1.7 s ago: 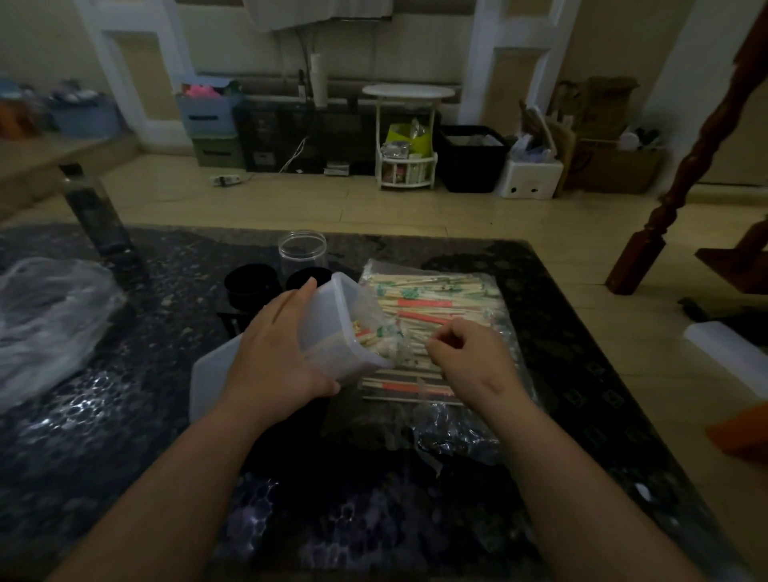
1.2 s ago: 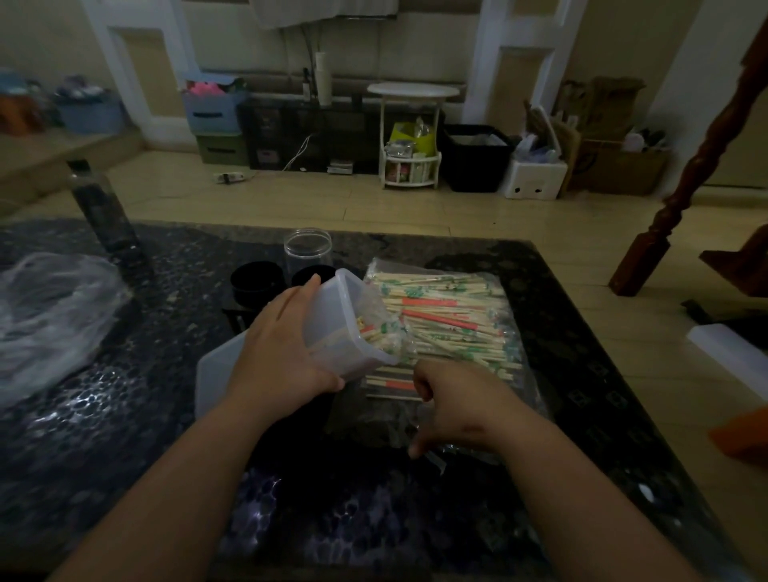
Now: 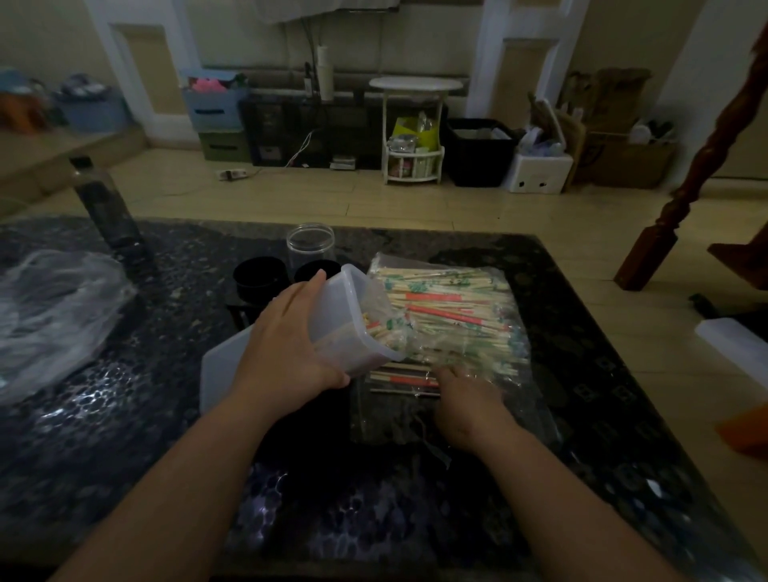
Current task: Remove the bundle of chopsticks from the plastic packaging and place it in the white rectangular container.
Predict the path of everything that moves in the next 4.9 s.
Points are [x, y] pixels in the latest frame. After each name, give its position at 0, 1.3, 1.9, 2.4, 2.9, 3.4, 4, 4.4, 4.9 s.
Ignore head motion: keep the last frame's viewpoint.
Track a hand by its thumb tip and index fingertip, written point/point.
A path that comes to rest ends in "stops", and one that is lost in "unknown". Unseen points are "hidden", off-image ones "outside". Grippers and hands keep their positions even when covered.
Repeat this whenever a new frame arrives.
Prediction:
small bunch of red-wrapped chopsticks: [426, 383] [445, 402] [451, 406] [484, 378] [461, 318] [503, 303] [427, 325] [400, 338] hidden
right hand: [432, 403]/[434, 359] [437, 413]/[443, 390] [432, 413]/[428, 393] [412, 361]/[430, 360] [425, 320]/[447, 318] [444, 272]/[434, 287] [434, 310]/[439, 307] [415, 324]/[423, 321] [433, 293]/[421, 304]

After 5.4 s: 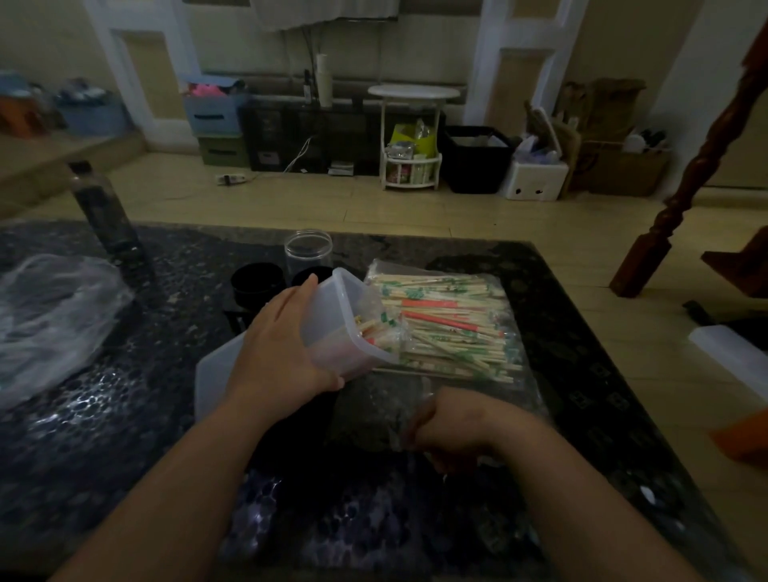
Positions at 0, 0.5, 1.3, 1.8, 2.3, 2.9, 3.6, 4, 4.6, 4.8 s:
translucent white rectangular container: [313, 336] [310, 333] [307, 327] [309, 329] [312, 332] [314, 338] [306, 350] [310, 346] stops
bunch of green-printed wrapped chopsticks: hidden hidden [439, 374] [438, 384] [436, 395] [445, 408] [446, 358] [494, 322] [472, 323] [451, 328]
left hand: [349, 381]/[313, 269] [345, 376]/[304, 268] [342, 367]/[300, 262] [346, 369]/[307, 262] [347, 371]/[308, 265] [348, 380]/[310, 270] [358, 384]/[313, 285] [342, 381]/[305, 276] [338, 392]/[310, 283] [338, 393]/[310, 283]
right hand: [416, 443]/[414, 454] [431, 396]/[439, 353] [452, 387]/[451, 371] unknown

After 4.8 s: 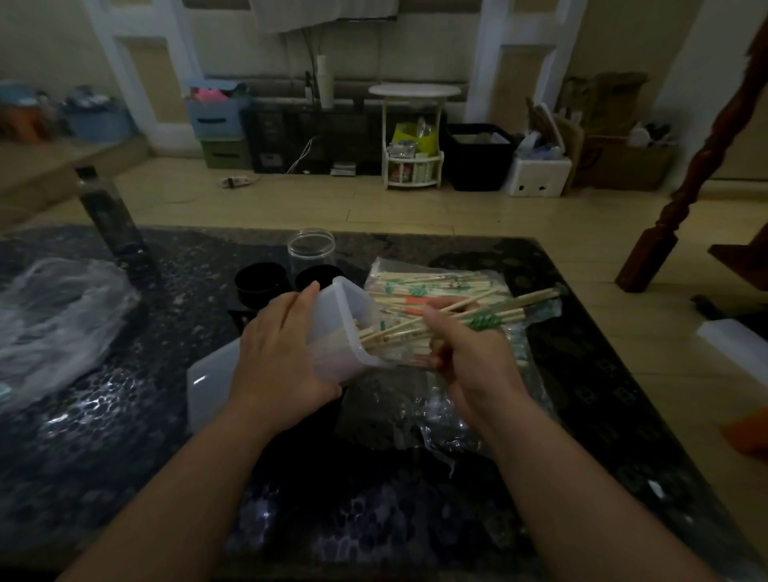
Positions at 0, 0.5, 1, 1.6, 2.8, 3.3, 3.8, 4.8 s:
translucent white rectangular container: [314, 342] [316, 343] [316, 344] [310, 339] stops
bunch of green-printed wrapped chopsticks: [454, 323] [418, 332] [379, 342] hidden hidden hidden hidden hidden
bunch of green-printed wrapped chopsticks: hidden hidden hidden hidden hidden [441, 368] [447, 378] [460, 399]
left hand: [342, 390]/[313, 281] [345, 391]/[317, 280] [346, 393]/[320, 282] [343, 387]/[309, 276] [340, 374]/[296, 266] [339, 371]/[294, 264] [343, 375]/[300, 268] [343, 377]/[301, 269]
right hand: [418, 314]/[422, 310] [437, 314]/[438, 309] [411, 324]/[408, 318] [444, 353]/[442, 364] [424, 387]/[430, 346] [428, 374]/[434, 366] [435, 382]/[427, 371] [421, 390]/[407, 360]

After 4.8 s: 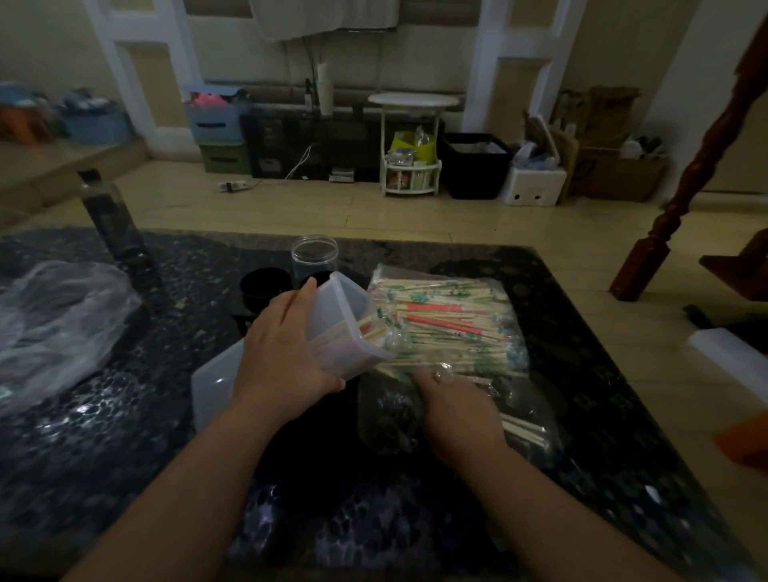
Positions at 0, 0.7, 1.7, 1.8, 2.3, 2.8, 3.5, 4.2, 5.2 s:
bunch of green-printed wrapped chopsticks: [462, 404] [459, 368] [482, 319] [477, 320] [385, 336] hidden hidden hidden hidden
left hand: [349, 382]/[309, 276] [343, 390]/[306, 284] [348, 392]/[322, 288] [350, 395]/[322, 289] [349, 402]/[325, 290] [349, 400]/[324, 288] [344, 392]/[310, 281] [347, 384]/[309, 277] [342, 378]/[301, 273]
right hand: [424, 396]/[410, 366] [407, 370]/[424, 358] [470, 282]/[453, 312] [464, 286]/[454, 315] [399, 329]/[408, 332] [438, 333]/[426, 327] [441, 421]/[427, 427] [417, 404]/[415, 376] [417, 388]/[399, 371]

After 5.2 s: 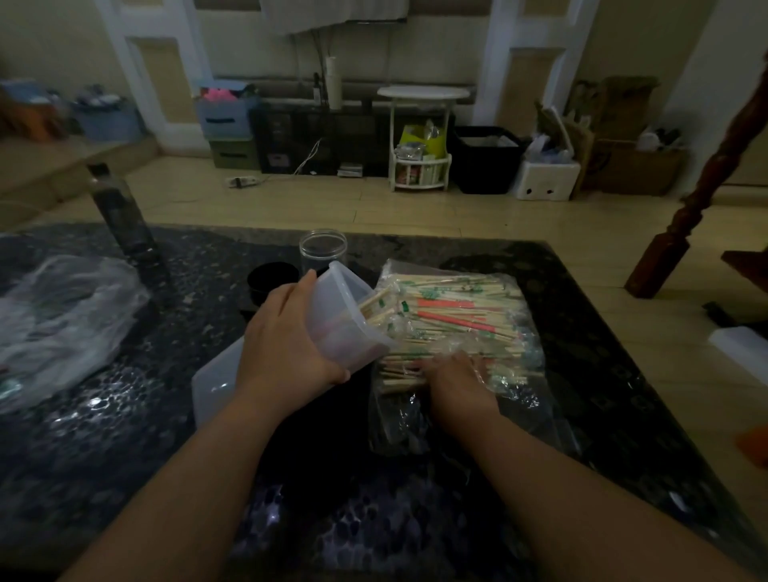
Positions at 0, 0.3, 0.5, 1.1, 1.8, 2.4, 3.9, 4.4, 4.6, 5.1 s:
translucent white rectangular container: [316, 332] [316, 334] [317, 334] [320, 345] [323, 349] [329, 351] [319, 345] [319, 343] [319, 343] [316, 336]
bunch of green-printed wrapped chopsticks: [454, 379] [462, 373] [478, 391] [501, 374] [518, 307] [439, 329] hidden hidden hidden hidden
left hand: [351, 375]/[309, 267] [352, 376]/[311, 268] [351, 380]/[310, 270] [357, 397]/[321, 280] [359, 396]/[328, 287] [360, 405]/[335, 286] [354, 396]/[319, 281] [352, 389]/[316, 276] [354, 389]/[318, 277] [349, 383]/[312, 271]
right hand: [428, 386]/[409, 369] [429, 379]/[428, 360] [433, 377]/[425, 359] [443, 371]/[467, 375] [523, 266]/[496, 290] [457, 311]/[462, 310] [455, 411]/[430, 422] [448, 432]/[433, 373] [439, 416]/[441, 366] [439, 389]/[430, 360]

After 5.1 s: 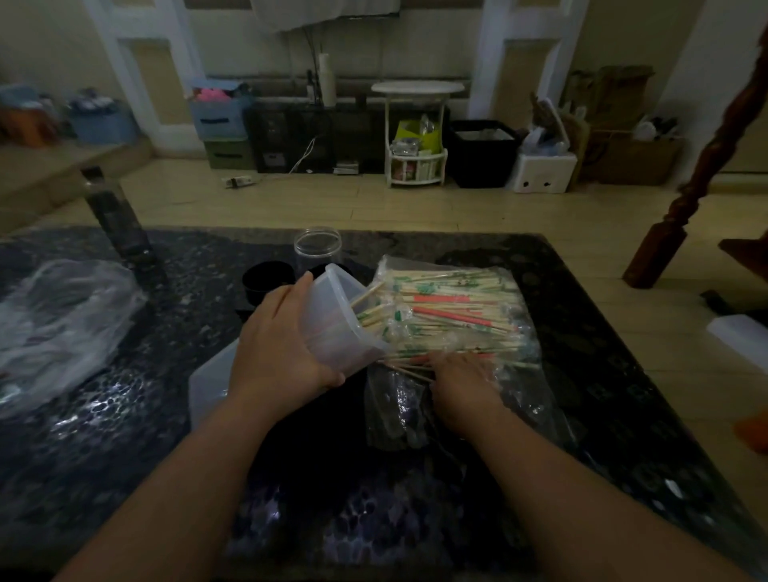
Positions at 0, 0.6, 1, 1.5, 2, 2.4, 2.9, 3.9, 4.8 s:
translucent white rectangular container: [311, 334] [313, 332] [313, 333] [314, 334] [315, 336] [318, 337] [320, 340] [321, 350] [324, 346]
bunch of bare and red-wrapped chopsticks: [454, 361] [443, 374] [444, 378] [443, 389] [456, 397] [457, 403] [463, 402] [500, 354] [504, 306]
left hand: [345, 379]/[305, 269] [346, 377]/[308, 269] [348, 379]/[310, 270] [348, 380]/[312, 272] [350, 384]/[313, 273] [352, 385]/[316, 274] [354, 389]/[320, 276] [360, 396]/[328, 286] [352, 397]/[333, 288]
right hand: [436, 383]/[426, 355] [432, 384]/[428, 371] [429, 377]/[429, 357] [423, 388]/[422, 379] [431, 389]/[434, 377] [424, 404]/[431, 377] [426, 391]/[430, 370] [414, 334]/[436, 351] [493, 272]/[465, 301]

